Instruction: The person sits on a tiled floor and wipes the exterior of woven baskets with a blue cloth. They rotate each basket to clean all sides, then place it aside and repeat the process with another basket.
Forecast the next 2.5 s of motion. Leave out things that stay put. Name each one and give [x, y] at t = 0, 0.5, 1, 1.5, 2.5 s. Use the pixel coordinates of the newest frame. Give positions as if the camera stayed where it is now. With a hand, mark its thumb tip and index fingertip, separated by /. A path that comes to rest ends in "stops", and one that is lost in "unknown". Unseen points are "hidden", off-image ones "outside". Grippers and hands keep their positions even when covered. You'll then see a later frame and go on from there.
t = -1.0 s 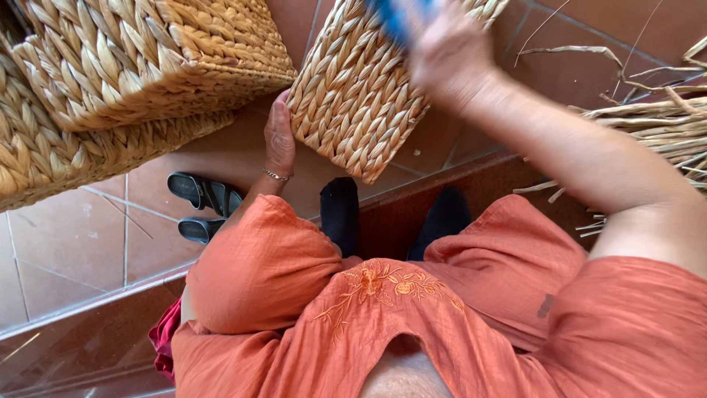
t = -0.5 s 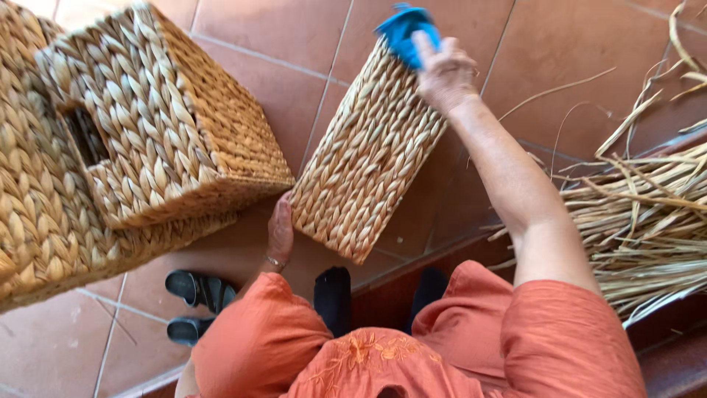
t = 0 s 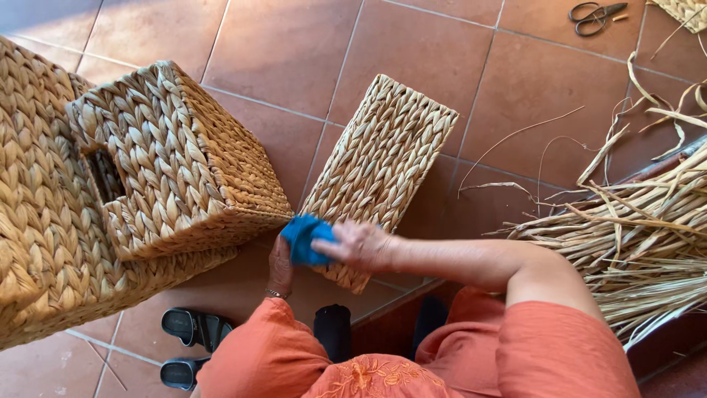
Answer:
blue cloth: [306, 239] [444, 87] [457, 64] [369, 137] [334, 200]
narrow woven basket: [378, 177] [370, 185] [382, 171] [396, 143] [411, 174]
left hand: [285, 234]/[295, 224] [284, 235]/[295, 226] [296, 233]/[307, 222] [334, 223]/[340, 202] [336, 165]/[349, 152]
right hand: [338, 248]/[312, 243] [441, 98]/[450, 67] [460, 83]/[465, 43] [398, 179]/[379, 127] [380, 238]/[347, 202]

